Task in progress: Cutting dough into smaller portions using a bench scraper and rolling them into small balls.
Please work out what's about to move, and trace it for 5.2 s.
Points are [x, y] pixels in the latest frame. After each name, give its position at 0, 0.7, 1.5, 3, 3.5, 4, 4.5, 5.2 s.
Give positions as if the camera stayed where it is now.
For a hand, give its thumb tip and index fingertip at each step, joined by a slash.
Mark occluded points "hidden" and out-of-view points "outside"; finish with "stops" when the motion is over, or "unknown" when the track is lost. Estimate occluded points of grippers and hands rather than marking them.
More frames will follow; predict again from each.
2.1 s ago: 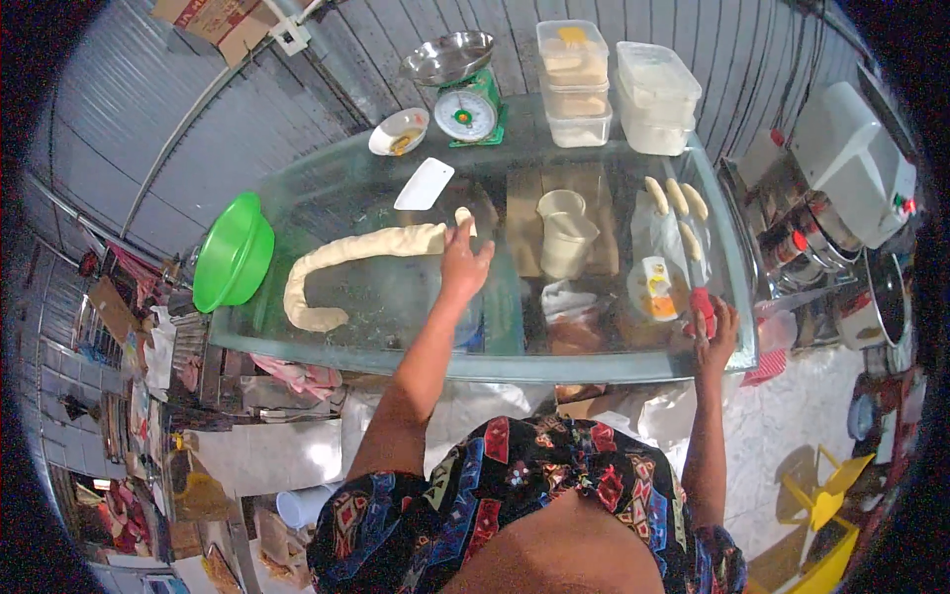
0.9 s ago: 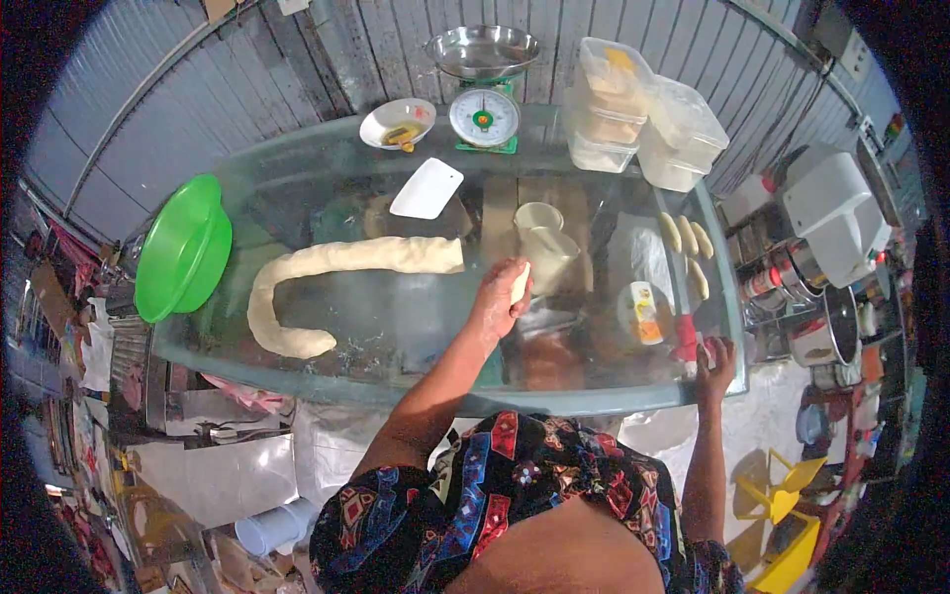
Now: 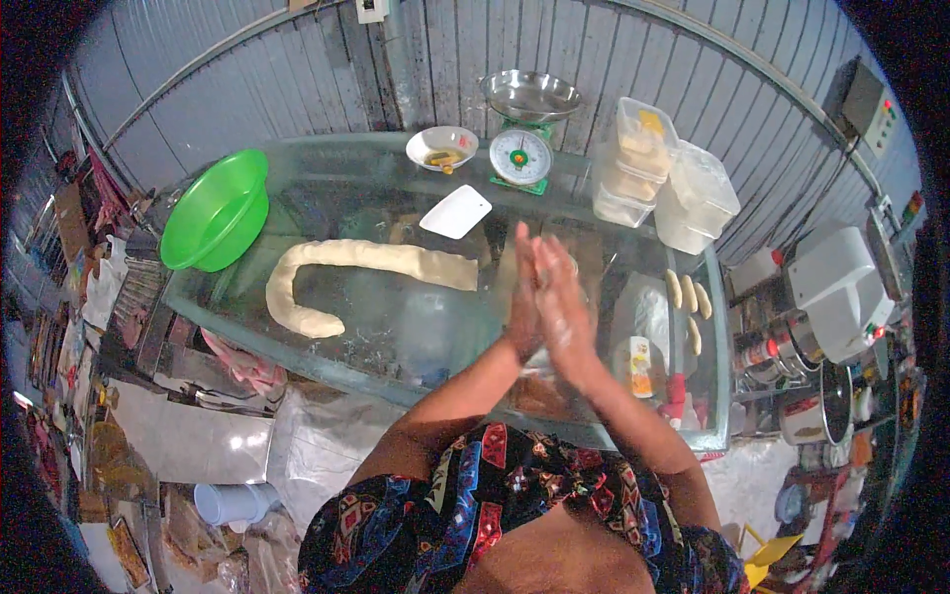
left hand: [543, 265]/[527, 234] [560, 269]/[551, 234] [508, 251]/[530, 229] [538, 265]/[563, 258] [553, 273]/[569, 255] [531, 258]/[571, 254] [496, 266]/[554, 248] [516, 251]/[554, 246]
right hand: [542, 298]/[547, 249] [558, 292]/[574, 239] [518, 324]/[528, 260] [557, 337]/[556, 308] [562, 332]/[567, 304] [571, 329]/[581, 299] [482, 347]/[521, 274] [516, 306]/[539, 256]

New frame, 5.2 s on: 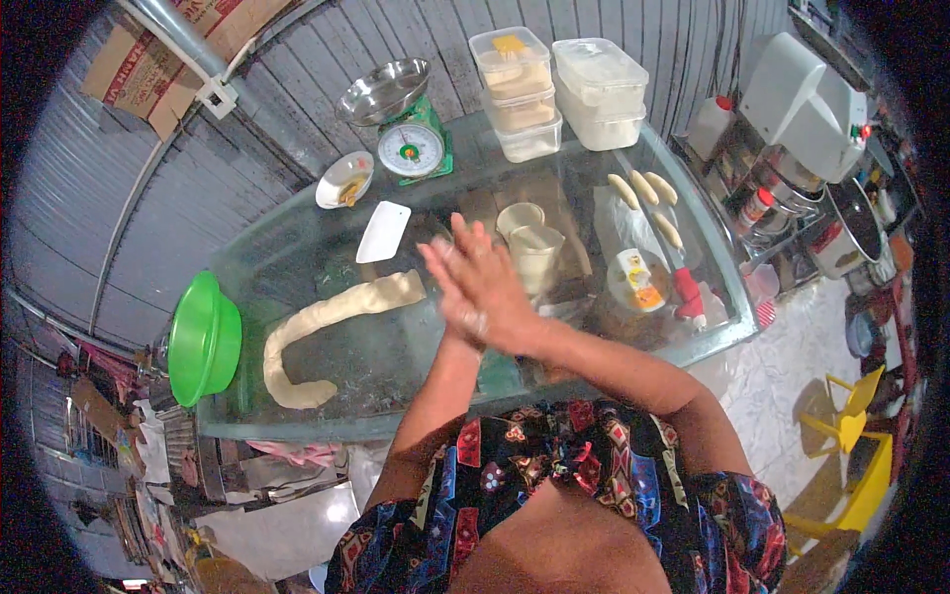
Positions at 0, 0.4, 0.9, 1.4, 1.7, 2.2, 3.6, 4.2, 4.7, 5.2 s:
small dough piece: hidden hidden hidden [488, 266] [490, 264] [517, 271] [495, 281] hidden hidden [537, 280]
left hand: [421, 252]/[466, 222] [415, 272]/[479, 220] [420, 258]/[466, 221] [451, 241]/[481, 227] [456, 242]/[494, 226] [512, 271]/[515, 263] [449, 253]/[491, 227] [415, 250]/[452, 220] [467, 254]/[516, 234] [487, 249]/[539, 234]
right hand: [442, 306]/[442, 246] [458, 252]/[460, 201] [437, 303]/[442, 240] [509, 271]/[507, 239] [512, 283]/[514, 257] [538, 276]/[534, 261] [514, 293]/[512, 262] [436, 362]/[423, 299] [497, 257]/[507, 217] [527, 220]/[528, 207]

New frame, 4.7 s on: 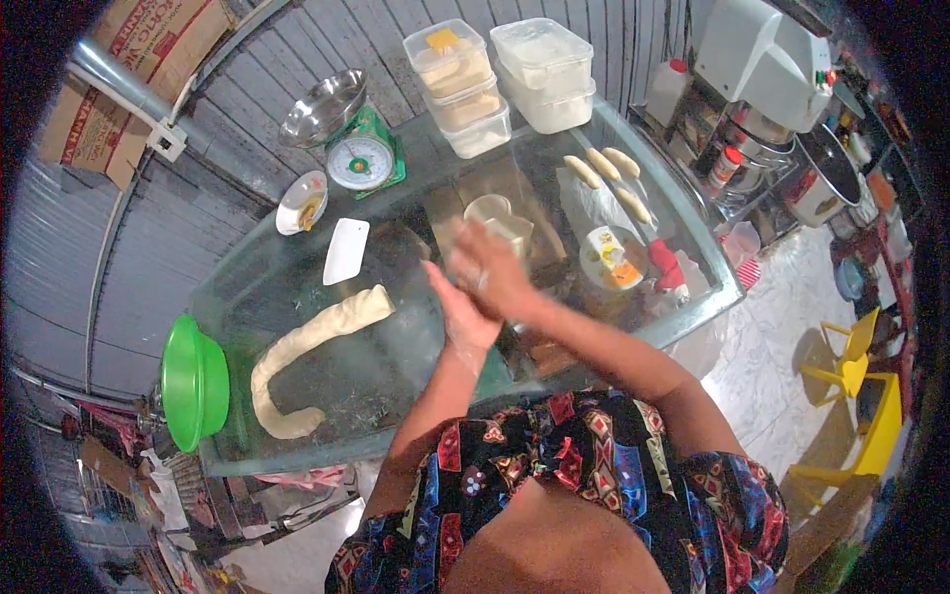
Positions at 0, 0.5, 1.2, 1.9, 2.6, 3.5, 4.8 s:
small dough piece: hidden [488, 285] [492, 276] [571, 222] [583, 203] [490, 253] [490, 253]
long curved dough log: [288, 347] [288, 347] [288, 347] [288, 347] [288, 347] [257, 375] [246, 387]
white plastic bench scraper: [346, 251] [346, 251] [346, 251] [346, 251] [346, 251] [346, 251] [362, 224]
left hand: [419, 267]/[468, 237] [439, 258]/[491, 233] [468, 263]/[484, 253] [481, 300]/[475, 281] [390, 338]/[357, 307] [379, 321]/[362, 292] [398, 310]/[363, 281]
right hand: [449, 265]/[455, 222] [474, 222]/[476, 206] [506, 290]/[507, 274] [582, 228]/[587, 220] [601, 222]/[606, 204] [394, 316]/[370, 290] [372, 237]/[375, 190]

